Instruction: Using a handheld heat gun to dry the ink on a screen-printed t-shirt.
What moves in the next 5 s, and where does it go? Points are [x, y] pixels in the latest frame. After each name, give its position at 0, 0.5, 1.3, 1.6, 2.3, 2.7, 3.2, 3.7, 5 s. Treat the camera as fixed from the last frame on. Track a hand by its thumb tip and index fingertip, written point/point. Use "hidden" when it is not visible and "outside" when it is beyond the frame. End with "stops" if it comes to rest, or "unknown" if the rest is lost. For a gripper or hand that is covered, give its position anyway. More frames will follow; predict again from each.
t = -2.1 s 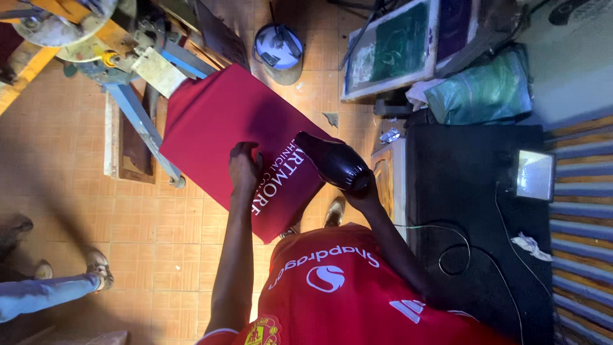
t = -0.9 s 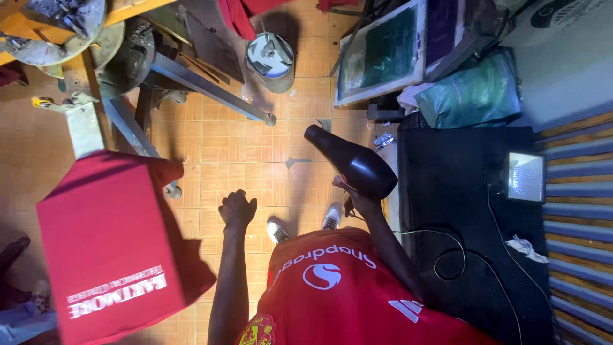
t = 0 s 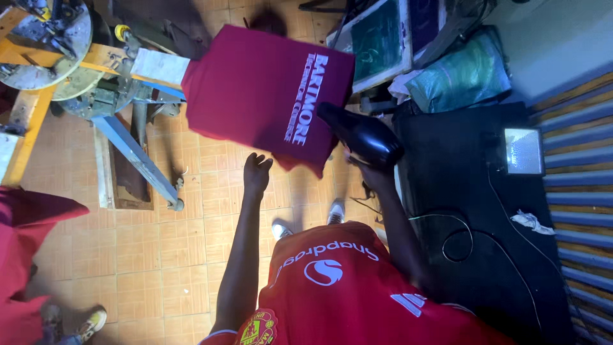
black handheld hair dryer: [365, 136] [337, 107] [282, 146] [260, 170] [224, 232] [269, 194] [294, 159] [287, 190] [270, 166]
maroon printed t-shirt: [268, 94] [249, 139] [222, 161] [218, 162] [216, 165] [219, 173] [227, 176] [228, 170] [216, 178]
yellow-armed screen printing carousel: [40, 48] [39, 64] [20, 100] stops
left hand: [271, 159]/[255, 153] [240, 196]/[233, 186] [206, 218]/[209, 210] [201, 220]/[205, 213] [188, 215]/[185, 208] [209, 216]/[204, 206] [211, 214]/[210, 206] [212, 208]/[210, 202] [194, 219]/[198, 211]
right hand: [347, 155]/[353, 157] [323, 128]/[337, 124] [275, 168]/[294, 163] [254, 184]/[275, 186] [233, 250]/[242, 234] [276, 219]/[284, 201] [290, 180]/[305, 175] [290, 210]/[304, 200] [267, 196]/[284, 178]

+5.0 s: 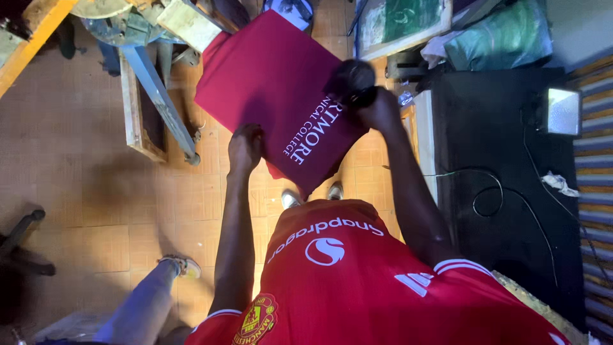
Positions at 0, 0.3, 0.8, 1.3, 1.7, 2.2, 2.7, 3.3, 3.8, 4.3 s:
black handheld hair dryer: [351, 82] [380, 66] [327, 139] [347, 122] [382, 84] [314, 165] [359, 103] [347, 123] [334, 120] [375, 115]
left hand: [258, 138]/[263, 132] [260, 138]/[262, 132] [260, 130]/[261, 125] [269, 136]/[266, 129] [266, 137]/[265, 132] [270, 132]/[268, 126] [273, 146]/[273, 143] [272, 143]/[270, 137] [275, 151]/[272, 144] [268, 151]/[265, 144]
right hand: [345, 113]/[361, 99] [369, 91]/[378, 90] [343, 155]/[345, 139] [352, 140]/[359, 135] [378, 105]/[387, 105] [324, 175]/[330, 166] [363, 121]/[371, 120] [355, 139]/[359, 131] [341, 140]/[350, 127] [370, 132]/[382, 132]

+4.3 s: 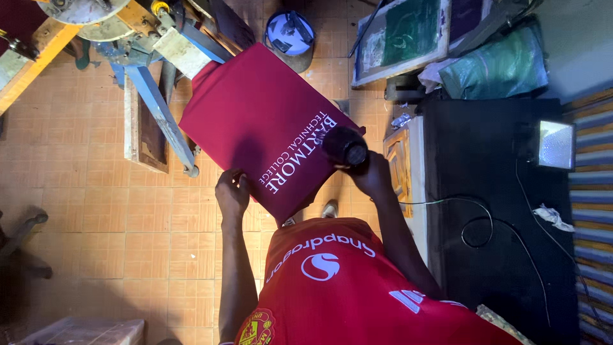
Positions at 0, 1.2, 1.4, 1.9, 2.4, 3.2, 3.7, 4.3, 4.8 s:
black handheld hair dryer: [345, 148] [335, 144] [349, 143] [368, 142] [367, 132] [332, 126] [328, 126] [332, 122] [284, 169]
maroon printed t-shirt: [266, 129] [198, 181] outside stops
maroon printed t-shirt: hidden hidden hidden [326, 7] [326, 7] [246, 129] [248, 130] [255, 123] [268, 114]
yellow-armed screen printing carousel: [84, 7] [82, 9] outside outside outside [58, 9] [59, 14] stops
left hand: [243, 176]/[240, 169] [239, 176]/[239, 168] [247, 170]/[247, 162] [265, 153]/[267, 145] [267, 135]/[269, 127] [222, 188]/[214, 168] [227, 186]/[219, 169] [236, 180]/[228, 165] [243, 170]/[240, 155]
right hand: [338, 164]/[353, 163] [324, 172]/[331, 165] [332, 167]/[335, 160] [344, 159]/[345, 156] [342, 146]/[361, 139] [322, 144]/[335, 134] [325, 145]/[332, 140] [325, 137]/[339, 137] [289, 181]/[299, 172]

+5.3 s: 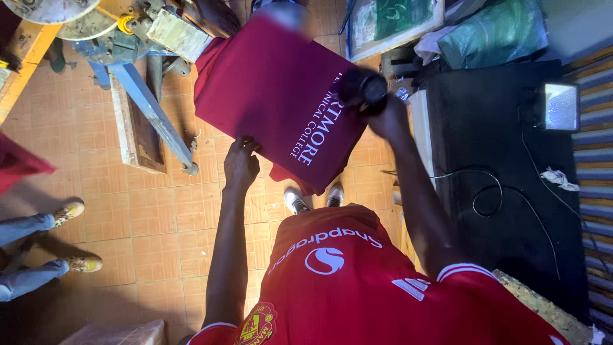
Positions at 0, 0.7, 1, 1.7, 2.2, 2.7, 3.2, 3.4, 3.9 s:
black handheld hair dryer: [362, 91] [339, 145] [314, 173] [356, 81] [377, 76] [364, 125] [335, 126] [359, 78] [385, 57]
left hand: [255, 159]/[258, 147] [247, 162]/[251, 141] [245, 160]/[249, 139] [247, 154]/[252, 136] [256, 144]/[255, 137] [256, 144]/[255, 136] stops
right hand: [361, 113]/[366, 111] [342, 163]/[355, 153] [317, 191]/[323, 176] [351, 105]/[362, 97] [365, 101]/[373, 96] [355, 143]/[372, 140] [342, 149]/[344, 137] [338, 105]/[356, 86] [365, 85]/[376, 86]

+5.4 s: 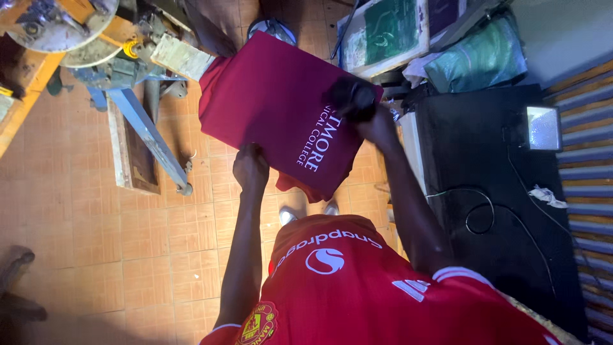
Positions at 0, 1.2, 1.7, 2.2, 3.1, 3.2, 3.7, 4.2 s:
black handheld hair dryer: [353, 100] [349, 142] [375, 110] [383, 92] [367, 131] [363, 123] [355, 147] [324, 197]
left hand: [258, 153]/[259, 148] [261, 155]/[261, 149] [265, 154]/[262, 148] [274, 151]/[270, 144] [272, 158]/[268, 150] [271, 157]/[269, 150] [261, 159]/[261, 154] [251, 150]/[255, 144]
right hand: [350, 129]/[356, 116] [341, 159]/[354, 153] [360, 127]/[378, 126] [374, 110]/[387, 104] [365, 147]/[374, 140] [364, 147]/[371, 141] [356, 167]/[365, 162] [337, 211]/[344, 200]

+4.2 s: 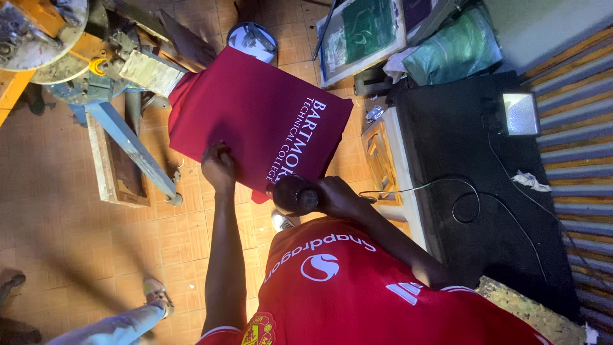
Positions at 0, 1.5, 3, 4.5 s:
black handheld hair dryer: [295, 196] [316, 163] [336, 142] [280, 200]
maroon printed t-shirt: [257, 123] [249, 140] [240, 149] [235, 150]
left hand: [223, 155]/[227, 148] [217, 168]/[217, 161] [204, 171]/[207, 165] [211, 176]/[209, 161]
right hand: [308, 208]/[315, 198] [315, 179]/[327, 172] [332, 161]/[347, 158] [288, 210]/[299, 203]

